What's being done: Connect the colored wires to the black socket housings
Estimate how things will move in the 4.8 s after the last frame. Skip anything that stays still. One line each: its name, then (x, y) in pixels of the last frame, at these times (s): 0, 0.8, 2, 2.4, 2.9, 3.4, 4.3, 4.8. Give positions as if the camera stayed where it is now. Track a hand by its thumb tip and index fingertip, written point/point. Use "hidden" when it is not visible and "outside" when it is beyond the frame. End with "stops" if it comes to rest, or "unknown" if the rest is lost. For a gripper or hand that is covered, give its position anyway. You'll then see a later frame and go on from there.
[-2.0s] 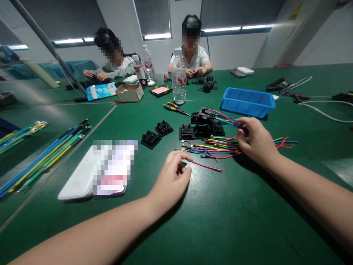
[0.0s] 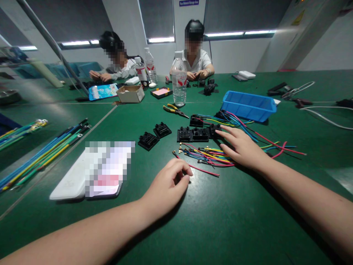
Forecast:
black socket housing: (216, 132) (220, 136) (200, 189) (194, 187) (195, 186) stops
left hand: (188, 176)/(192, 178) (188, 176)/(191, 178) (191, 191)/(198, 178) (188, 191)/(193, 180) (188, 192)/(191, 182) (193, 189)/(193, 179) stops
right hand: (222, 145)/(216, 132) (226, 142)/(223, 139) (216, 189)/(204, 191) (208, 186)/(195, 184) (204, 201)/(195, 185) (204, 191)/(200, 182) (207, 191)/(204, 184) (206, 191)/(203, 184)

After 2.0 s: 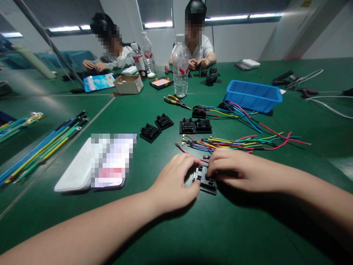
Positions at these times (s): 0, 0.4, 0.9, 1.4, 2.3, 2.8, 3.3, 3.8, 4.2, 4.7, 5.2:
left hand: (196, 182)/(203, 169) (193, 181)/(198, 171) (193, 182)/(196, 172) (199, 180)/(199, 170) (198, 180)/(198, 171) (199, 180)/(198, 169) (200, 179)/(202, 180) (194, 176)/(198, 168) (193, 177)/(198, 170) (194, 172)/(198, 171) (194, 173)/(198, 172)
right hand: (222, 179)/(210, 181) (213, 177)/(201, 174) (210, 190)/(201, 176) (209, 181)/(206, 173) (212, 181)/(210, 174) (212, 181)/(209, 174) (213, 181)/(205, 173) (213, 179)/(207, 173) (214, 180)/(208, 175) (214, 182)/(208, 177) (221, 156)/(219, 155)

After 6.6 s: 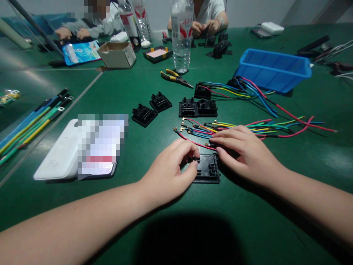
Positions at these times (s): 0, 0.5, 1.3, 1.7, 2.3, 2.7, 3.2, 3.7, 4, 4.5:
blue wire with brass terminal: hidden hidden hidden hidden (199, 142) (201, 143) (204, 145) (207, 146) (211, 156) (214, 157)
left hand: (194, 163)/(198, 162) (194, 163)/(199, 162) (193, 163)/(198, 162) (194, 162)/(198, 161) (192, 159)/(196, 154) (188, 149)/(187, 146) (184, 141)/(182, 130) (186, 143)/(185, 141) (193, 154)/(194, 153) (195, 158)/(197, 156)
right hand: (217, 150)/(209, 143) (215, 151)/(207, 144) (218, 150)/(209, 140) (220, 148)/(209, 139) (224, 147)/(209, 138) (234, 143)/(217, 135) (244, 149)/(221, 144) (230, 150)/(220, 148) (219, 160)/(215, 155) (223, 163)/(221, 164)

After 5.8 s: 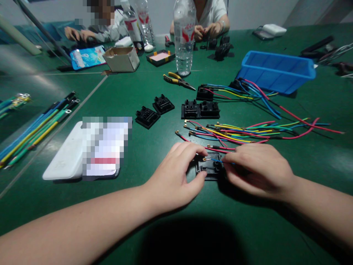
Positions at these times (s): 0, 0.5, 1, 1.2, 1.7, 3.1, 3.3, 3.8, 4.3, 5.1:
blue wire with brass terminal: (219, 161) (219, 164) (219, 170) (219, 169) (219, 171) (212, 170) stops
left hand: (202, 171)/(207, 159) (201, 165)/(206, 165) (201, 167)/(206, 168) (201, 167)/(206, 169) (202, 168)/(205, 170) (199, 166)/(202, 166) (199, 166)/(202, 167) (199, 166)/(203, 168) stops
right hand: (226, 165)/(223, 167) (226, 168)/(222, 171) (226, 176)/(225, 181) (226, 176)/(226, 182) (226, 178)/(223, 181) (224, 178)/(213, 175) stops

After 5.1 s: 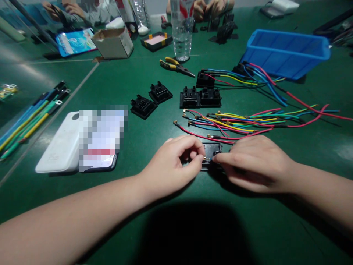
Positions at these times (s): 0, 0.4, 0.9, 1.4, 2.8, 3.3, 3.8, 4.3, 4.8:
right hand: (225, 167)/(212, 164) (225, 168)/(213, 164) (226, 167)/(213, 164) (226, 165)/(213, 164) (220, 165)/(217, 164) (220, 165)/(228, 171) (221, 161)/(222, 165) (224, 159)/(216, 157) (220, 162)/(215, 162)

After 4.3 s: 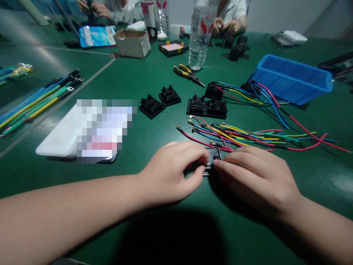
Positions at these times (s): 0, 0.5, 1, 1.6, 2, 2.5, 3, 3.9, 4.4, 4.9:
black socket housing: (210, 161) (212, 163) (213, 163) (211, 163) (210, 164) (212, 166) (210, 165) (210, 166) (211, 169) (211, 169)
blue wire with brass terminal: (213, 165) (215, 167) (215, 168) (215, 169) (214, 170) (214, 171) (213, 171) (211, 171) (224, 180) (228, 182)
left hand: (200, 169)/(206, 168) (202, 169)/(206, 169) (202, 170)/(206, 171) (207, 183)/(202, 176) (204, 171)/(205, 168) (206, 175)/(205, 174) (206, 177)/(203, 175) (203, 176)/(201, 175) (203, 172)/(199, 177) (203, 172)/(199, 177)
right hand: (224, 170)/(217, 167) (220, 173)/(215, 172) (220, 175)/(218, 176) (220, 176)/(220, 178) (221, 175)/(217, 175) (221, 178)/(220, 180) (220, 177)/(220, 183) (222, 181)/(215, 182) (237, 155)/(239, 156) (233, 148)/(240, 151)

